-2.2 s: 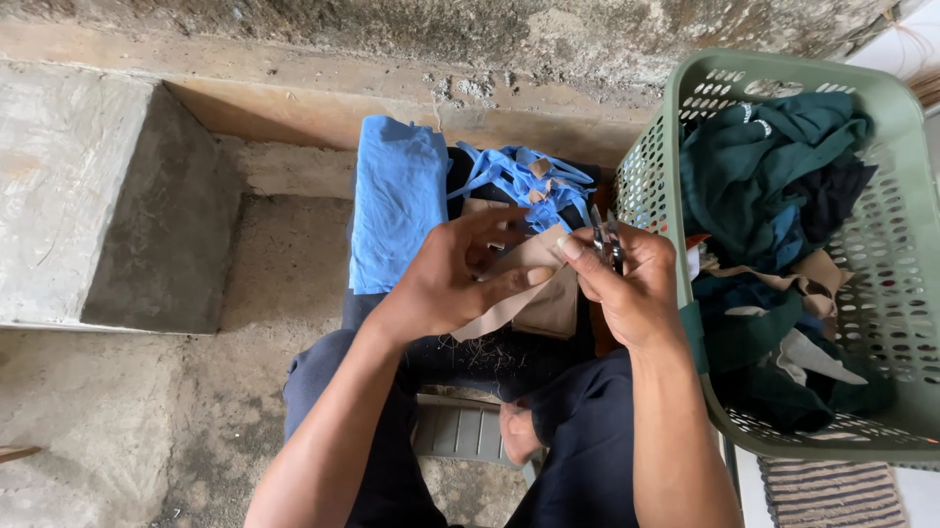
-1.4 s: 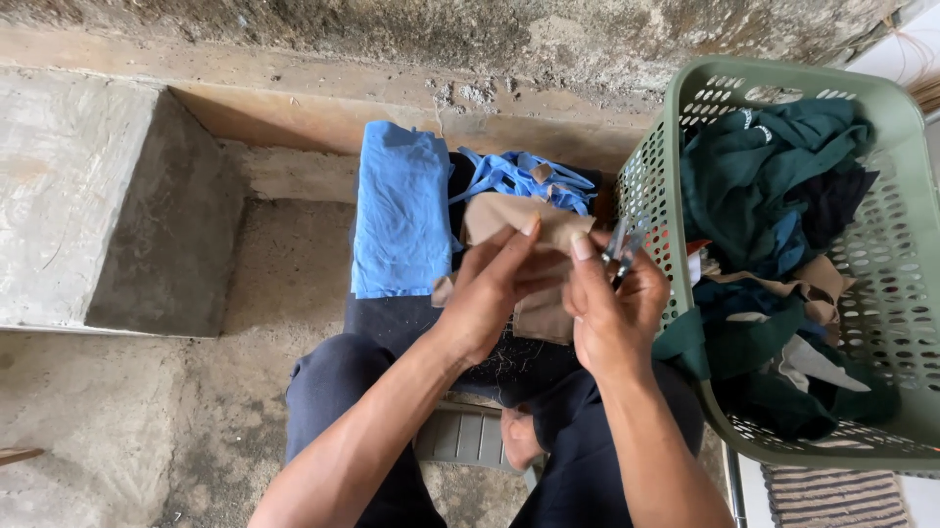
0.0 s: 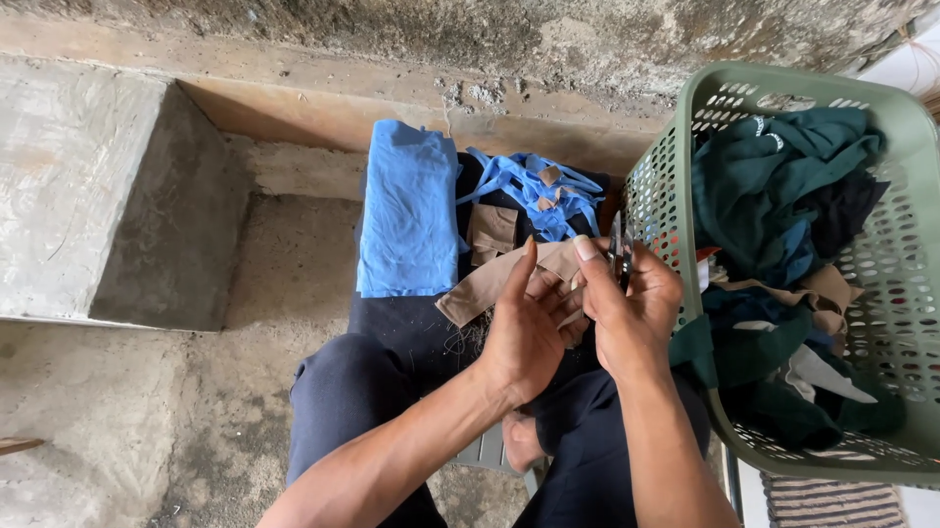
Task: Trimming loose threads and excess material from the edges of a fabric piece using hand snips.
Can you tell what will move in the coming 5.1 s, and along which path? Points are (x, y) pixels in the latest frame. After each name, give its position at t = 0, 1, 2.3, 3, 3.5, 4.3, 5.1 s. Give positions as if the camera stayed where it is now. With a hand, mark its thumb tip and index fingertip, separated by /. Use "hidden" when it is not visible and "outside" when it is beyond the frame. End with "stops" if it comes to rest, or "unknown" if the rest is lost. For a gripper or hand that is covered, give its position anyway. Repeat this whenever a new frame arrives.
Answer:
tan fabric piece: (514, 274) (511, 227) (507, 230) (508, 228) (513, 228) (524, 238) (507, 240)
metal thread snips: (618, 251) (584, 267) (582, 270) (582, 272) (586, 271) (623, 300) (610, 300)
left hand: (532, 245)/(565, 279) (543, 264)/(517, 238) (559, 267)/(529, 236) (557, 269)/(528, 237) (546, 269)/(521, 242) (564, 273)/(538, 251) (550, 279)/(533, 228)
right hand: (579, 246)/(580, 247) (603, 266)/(581, 312) (599, 270)/(575, 279) (600, 270)/(578, 265) (604, 273)/(579, 299) (586, 280)/(590, 288) (609, 302)/(605, 281)

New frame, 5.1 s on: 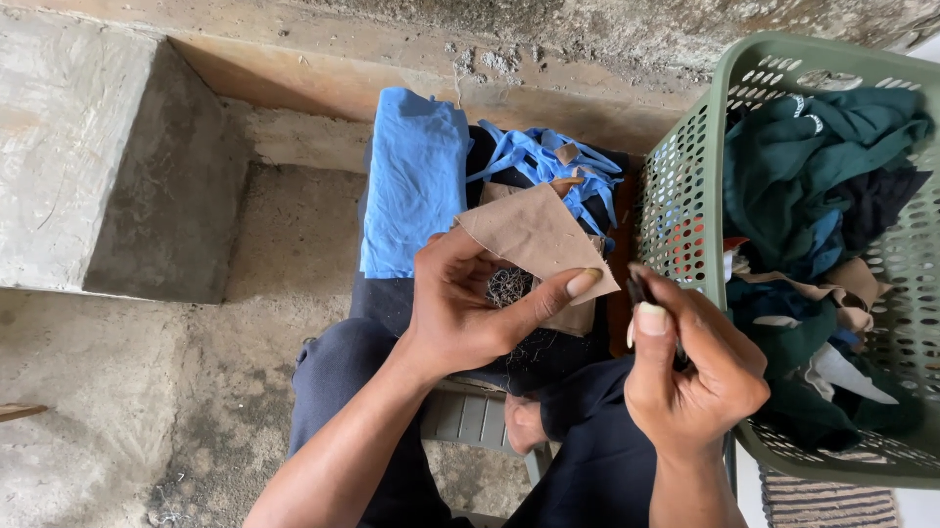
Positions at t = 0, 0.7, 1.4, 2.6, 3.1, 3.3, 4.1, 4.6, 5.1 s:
metal thread snips: (649, 305) (669, 323) (639, 319) (683, 316) (644, 309) (659, 319) (682, 308) (724, 301) (693, 307)
left hand: (587, 283)/(569, 223) (577, 280)/(556, 225) (595, 303)/(579, 212) (591, 293)/(569, 222) (592, 289)/(577, 256) (587, 292)/(567, 228) (591, 294)/(577, 208) (583, 272)/(560, 193) (601, 302)/(576, 190)
right hand: (650, 308)/(642, 282) (634, 318)/(669, 280) (628, 315)/(638, 293) (664, 310)/(678, 276) (634, 308)/(640, 286) (640, 317)/(645, 278) (632, 292)/(627, 304) (676, 276)/(681, 318) (646, 278)/(643, 311)

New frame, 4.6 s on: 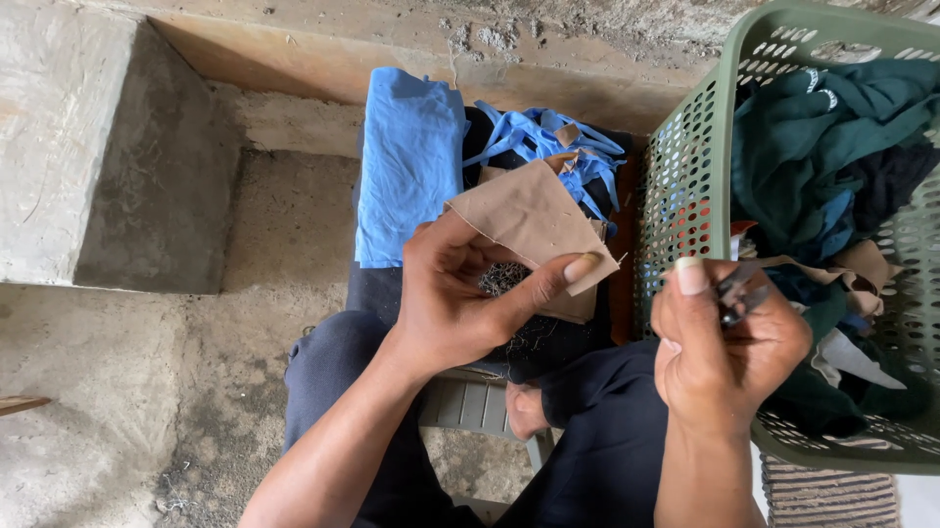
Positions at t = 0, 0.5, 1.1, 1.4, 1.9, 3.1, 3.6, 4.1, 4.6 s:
tan fabric piece: (535, 221) (554, 229) (541, 217) (539, 214) (535, 214) (538, 216) (542, 217) (551, 229) (552, 230)
metal thread snips: (736, 295) (702, 301) (727, 290) (657, 282) (633, 280) (632, 278) (644, 272) (632, 273) (633, 276)
left hand: (584, 266)/(559, 181) (603, 298)/(576, 177) (593, 285)/(557, 170) (591, 285)/(555, 165) (593, 287)/(552, 162) (595, 287)/(559, 166) (598, 288)/(562, 164) (603, 293)/(576, 176) (605, 294)/(578, 182)
right hand: (684, 267)/(689, 312) (651, 271)/(648, 304) (667, 281)/(668, 295) (677, 297)/(650, 257) (648, 292)/(633, 315) (648, 287)/(631, 279) (660, 286)/(635, 278) (648, 291)/(633, 260) (648, 288)/(634, 268)

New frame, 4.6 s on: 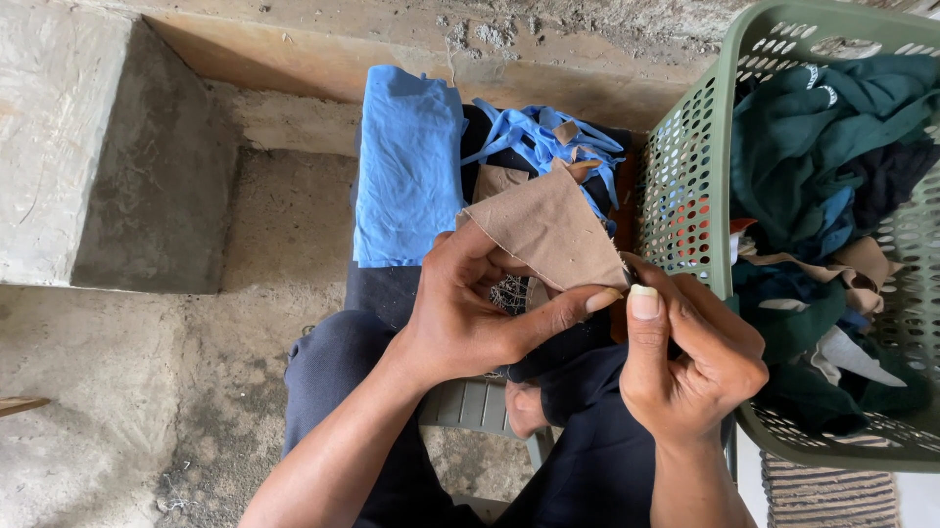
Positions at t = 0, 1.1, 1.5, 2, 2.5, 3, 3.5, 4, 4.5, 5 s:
tan fabric piece: (548, 232) (549, 234) (551, 234) (552, 234) (557, 233) (543, 233) (553, 249) stops
metal thread snips: (630, 277) (630, 278) (632, 277) (634, 275) (665, 308) (649, 284) (629, 288) stops
left hand: (602, 296)/(574, 183) (603, 298)/(578, 183) (607, 299)/(578, 188) (606, 298)/(578, 197) (603, 296)/(591, 183) (586, 273)/(570, 226) (587, 292)/(582, 208) (585, 292)/(574, 216) (588, 293)/(579, 215) (593, 292)/(583, 209)
right hand: (645, 290)/(631, 269) (644, 290)/(625, 269) (646, 289)/(627, 274) (650, 284)/(630, 288) (624, 283)/(631, 301) (663, 304)/(647, 251) (641, 303)/(627, 264) (642, 300)/(633, 271) stops

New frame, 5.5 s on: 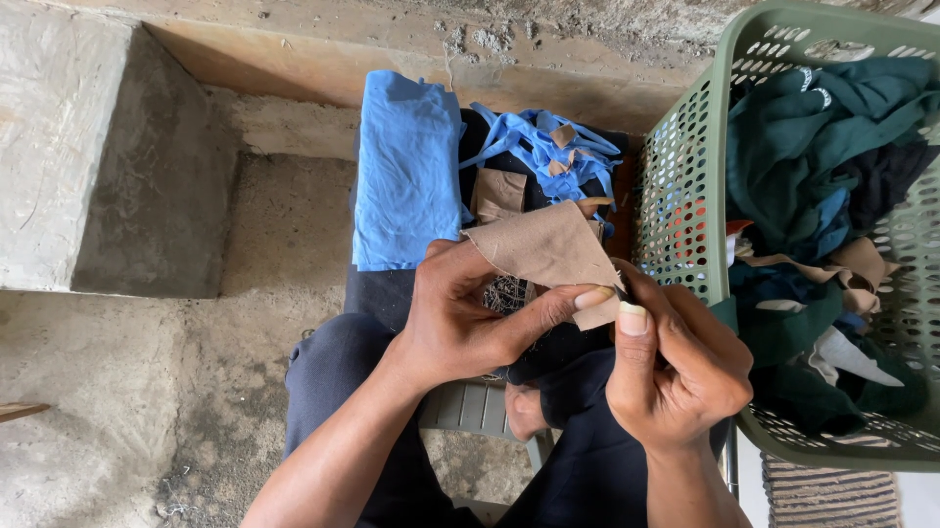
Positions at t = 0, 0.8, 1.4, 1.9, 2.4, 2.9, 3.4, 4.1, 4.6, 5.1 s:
tan fabric piece: (549, 252) (547, 252) (547, 253) (549, 253) (552, 253) (558, 259) (560, 258) (548, 237) (524, 217) (545, 239)
metal thread snips: (624, 290) (622, 290) (622, 291) (624, 288) (626, 288) (629, 291) (633, 291) (657, 304) (653, 275) (617, 274)
left hand: (583, 292)/(573, 217) (582, 293)/(573, 214) (578, 291)/(572, 218) (585, 294)/(577, 216) (587, 291)/(577, 217) (585, 301)/(579, 225) (593, 301)/(591, 224) (575, 271)/(560, 272) (551, 243)/(496, 264) (584, 286)/(565, 257)
right hand: (633, 306)/(624, 277) (631, 307)/(624, 275) (634, 306)/(624, 278) (635, 304)/(626, 276) (636, 304)/(625, 272) (638, 305)/(628, 277) (644, 303)/(623, 290) (610, 289)/(617, 311) (681, 271)/(625, 253) (629, 300)/(622, 259)

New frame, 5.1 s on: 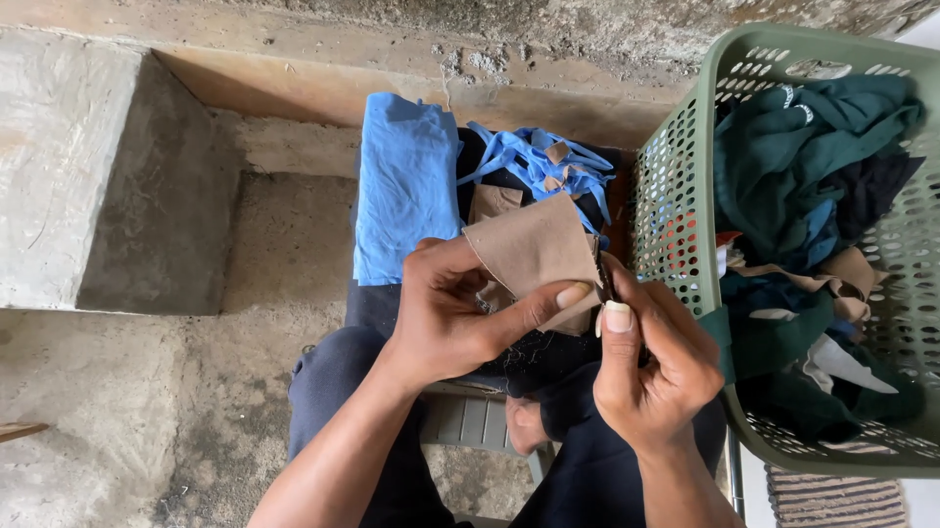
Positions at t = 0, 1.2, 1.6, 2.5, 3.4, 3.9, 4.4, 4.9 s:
tan fabric piece: (536, 251) (534, 256) (533, 257) (538, 262) (546, 264) stops
left hand: (574, 294)/(555, 267) (570, 295)/(516, 309) (569, 293)/(521, 304) (578, 300)/(547, 295) (586, 308)/(541, 316) (589, 307)/(537, 317) (587, 310)/(565, 299) (591, 312)/(558, 310)
right hand: (617, 307)/(610, 269) (615, 315)/(605, 279) (619, 314)/(605, 281) (624, 317)/(616, 283) (627, 317)/(617, 280) stops

